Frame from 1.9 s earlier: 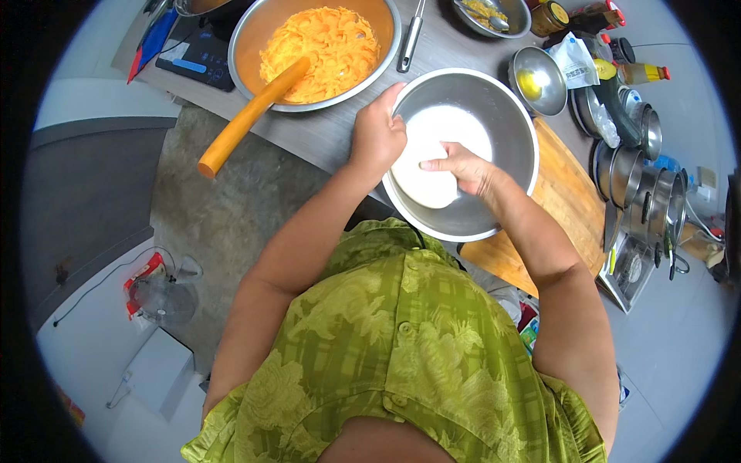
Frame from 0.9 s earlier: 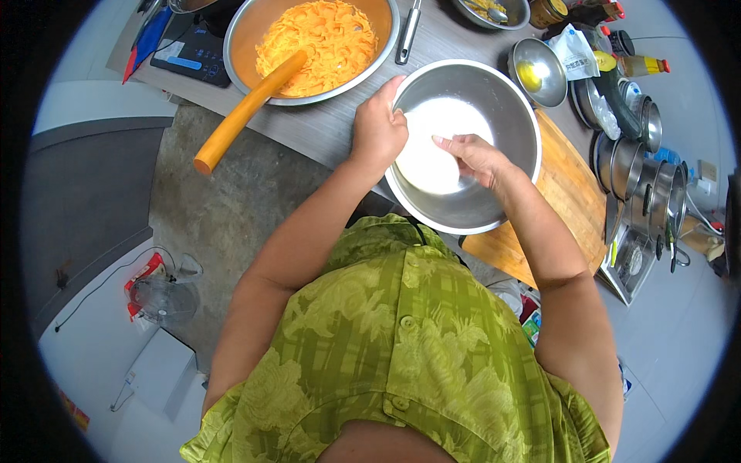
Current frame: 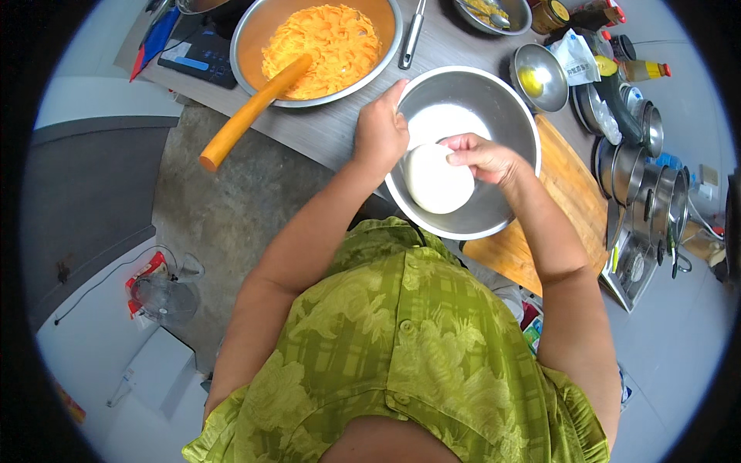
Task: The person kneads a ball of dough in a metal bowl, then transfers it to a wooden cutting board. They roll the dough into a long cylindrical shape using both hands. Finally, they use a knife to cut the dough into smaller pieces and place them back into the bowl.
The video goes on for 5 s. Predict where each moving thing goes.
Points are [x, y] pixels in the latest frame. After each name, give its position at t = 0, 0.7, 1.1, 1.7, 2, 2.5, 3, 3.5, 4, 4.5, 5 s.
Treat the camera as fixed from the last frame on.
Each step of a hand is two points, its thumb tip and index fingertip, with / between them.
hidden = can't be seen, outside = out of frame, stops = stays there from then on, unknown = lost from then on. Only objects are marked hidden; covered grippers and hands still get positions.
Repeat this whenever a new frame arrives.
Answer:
white dough: [439, 178] [422, 166] [422, 162] [425, 155] [421, 168] [411, 159] [468, 160] [602, 243] [541, 241] [523, 253] [523, 236]
large steel mixing bowl: [461, 152] [462, 150] [462, 151] [463, 150] [461, 150] [452, 145] [447, 145] [431, 135] [462, 154] stops
left hand: [397, 115]/[402, 82] [394, 115]/[403, 82] [394, 115]/[405, 81] [394, 116]/[401, 81] [390, 116]/[399, 81] [383, 110]/[390, 77] [380, 110]/[385, 77] [372, 96]/[362, 66] [494, 243]/[509, 232] [514, 264]/[540, 233] [527, 240]/[523, 212]
right hand: [446, 157]/[428, 151] [412, 162]/[429, 139] [421, 144]/[430, 148] [425, 134]/[433, 129] [415, 154]/[407, 145] [396, 159]/[402, 130] [499, 140]/[471, 128] [615, 256]/[614, 221] [543, 260]/[556, 243] [524, 258]/[541, 245] [530, 229]/[540, 221]

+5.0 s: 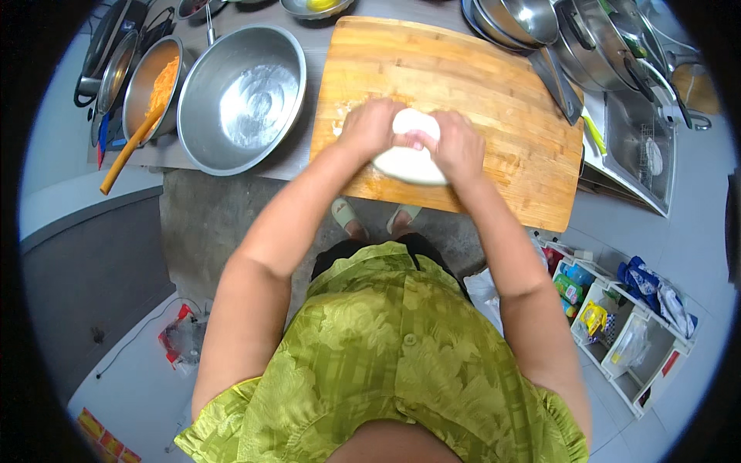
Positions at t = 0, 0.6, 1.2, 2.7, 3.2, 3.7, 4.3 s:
white dough: [415, 148] [423, 182] [419, 134] [417, 179] [421, 140] [420, 162] [420, 142]
left hand: [419, 149]/[403, 121] [416, 214]/[420, 157] [424, 128]/[432, 79] [405, 214]/[426, 183] [421, 140]/[429, 93] [410, 176]/[428, 153] [420, 154]/[419, 109]
right hand: [411, 134]/[430, 121] [424, 217]/[439, 176] [414, 109]/[440, 70] [416, 237]/[424, 198] [408, 151]/[434, 104] [425, 191]/[422, 162] [405, 167]/[432, 113]

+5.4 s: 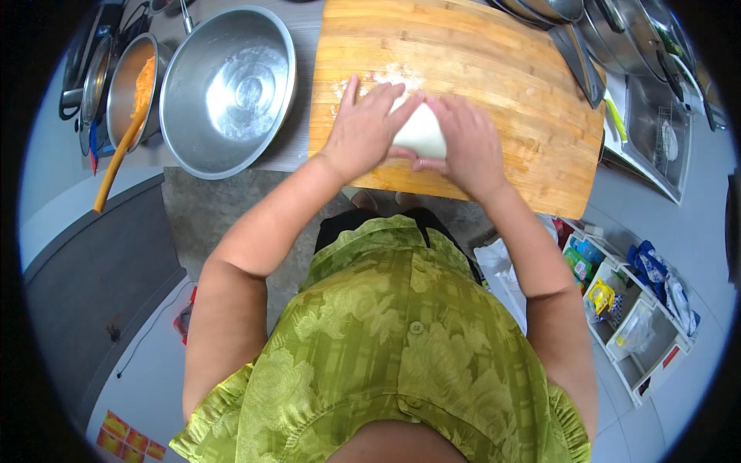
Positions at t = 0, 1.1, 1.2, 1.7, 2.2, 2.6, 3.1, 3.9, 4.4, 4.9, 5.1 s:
white dough: [418, 128] [420, 138] [424, 119] [434, 88] [419, 153] [428, 94] [426, 124] [434, 90] [428, 125] [427, 134] [432, 104]
left hand: [411, 156]/[418, 94] [409, 162]/[426, 114] [418, 142]/[432, 91] [428, 82]/[444, 39] [389, 185]/[411, 152] [419, 91]/[430, 39] [395, 138]/[428, 118] [436, 82]/[435, 29] [406, 146]/[434, 119] [418, 165]/[427, 111] [434, 106]/[436, 49]
right hand: [415, 167]/[431, 99] [400, 171]/[431, 116] [409, 150]/[442, 93] [432, 91]/[446, 42] [402, 205]/[419, 156] [424, 102]/[455, 49] [426, 164]/[434, 110] [424, 95]/[451, 41] [421, 173]/[432, 125] [411, 172]/[438, 109] [424, 119]/[451, 60]

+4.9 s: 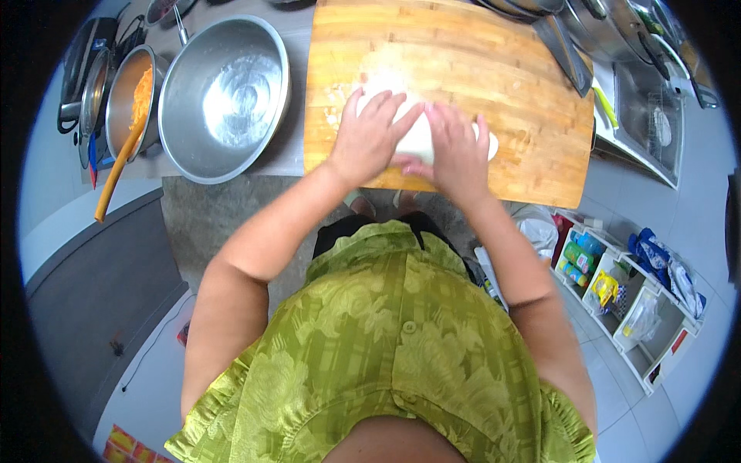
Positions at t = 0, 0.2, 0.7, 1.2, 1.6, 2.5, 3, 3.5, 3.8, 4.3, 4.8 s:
white dough: [419, 132] [423, 103] [422, 123] [416, 140] [427, 124] [426, 162] [426, 88] [426, 150] [427, 124] [424, 88] [425, 153]
left hand: [413, 163]/[418, 110] [425, 105]/[424, 50] [405, 142]/[424, 107] [397, 176]/[417, 130] [402, 140]/[420, 94] [421, 199]/[429, 158] [429, 75]/[420, 27] [404, 186]/[431, 158] [424, 148]/[427, 98] [425, 81]/[429, 35] [407, 195]/[418, 155]
right hand: [406, 171]/[429, 107] [416, 118]/[439, 60] [413, 165]/[428, 110] [413, 175]/[432, 116] [432, 138]/[447, 107] [419, 198]/[437, 156] [435, 63]/[455, 27] [423, 197]/[427, 155] [419, 154]/[431, 106] [426, 89]/[435, 43] [414, 205]/[424, 160]

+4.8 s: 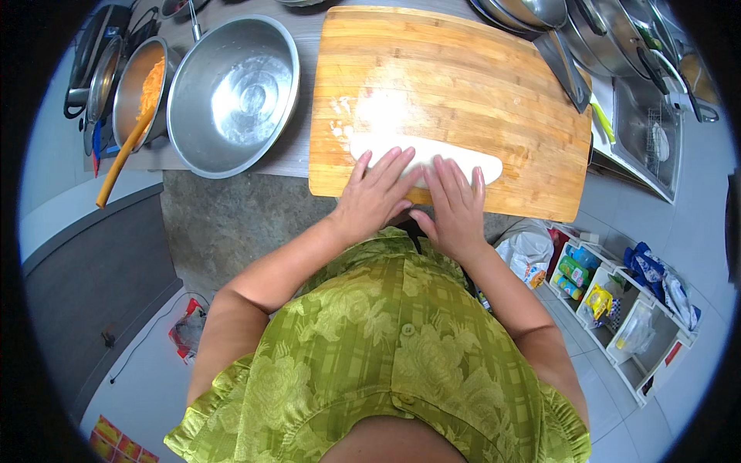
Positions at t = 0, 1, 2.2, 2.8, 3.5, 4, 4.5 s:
white dough: [425, 161] [425, 159] [424, 162] [422, 138] [418, 125] [431, 131] [421, 168]
left hand: [406, 201]/[418, 163] [407, 189]/[417, 144] [400, 180]/[407, 146] [406, 161]/[412, 94] [411, 149]/[410, 103] [415, 150]/[420, 89] [389, 198]/[413, 163]
right hand: [412, 211]/[424, 168] [437, 199]/[432, 154] [454, 180]/[450, 148] [437, 128]/[452, 92] [419, 153]/[426, 102] [448, 141]/[458, 99] [446, 209]/[442, 176]

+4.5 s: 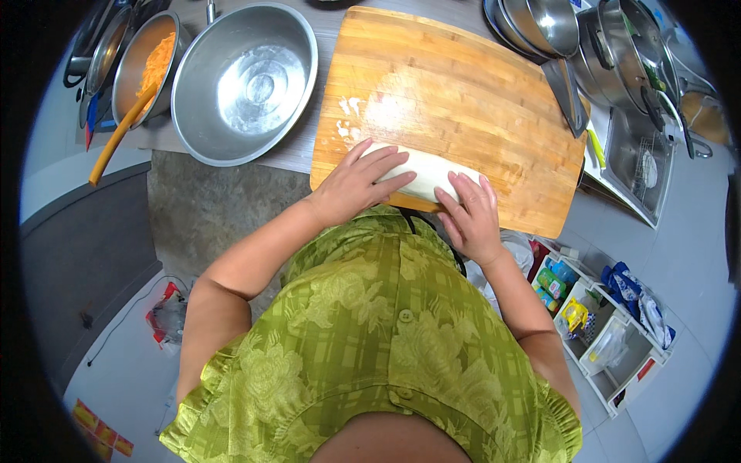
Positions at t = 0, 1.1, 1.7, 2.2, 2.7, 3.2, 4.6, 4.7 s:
white dough: [421, 175] [425, 147] [426, 136] [423, 178] [433, 140] [434, 143] [433, 117] [433, 122]
left hand: [387, 201]/[415, 170] [430, 172]/[439, 120] [426, 134]/[433, 91] [418, 195]/[426, 154] [437, 140]/[442, 88] [437, 156]/[447, 112] [435, 114]/[441, 56] [433, 119]/[441, 65]
right hand: [440, 216]/[441, 185] [423, 154]/[449, 117] [429, 130]/[442, 93] [408, 207]/[426, 170] [428, 152]/[448, 104] [428, 163]/[444, 118] [437, 100]/[454, 62] [436, 108]/[451, 70]

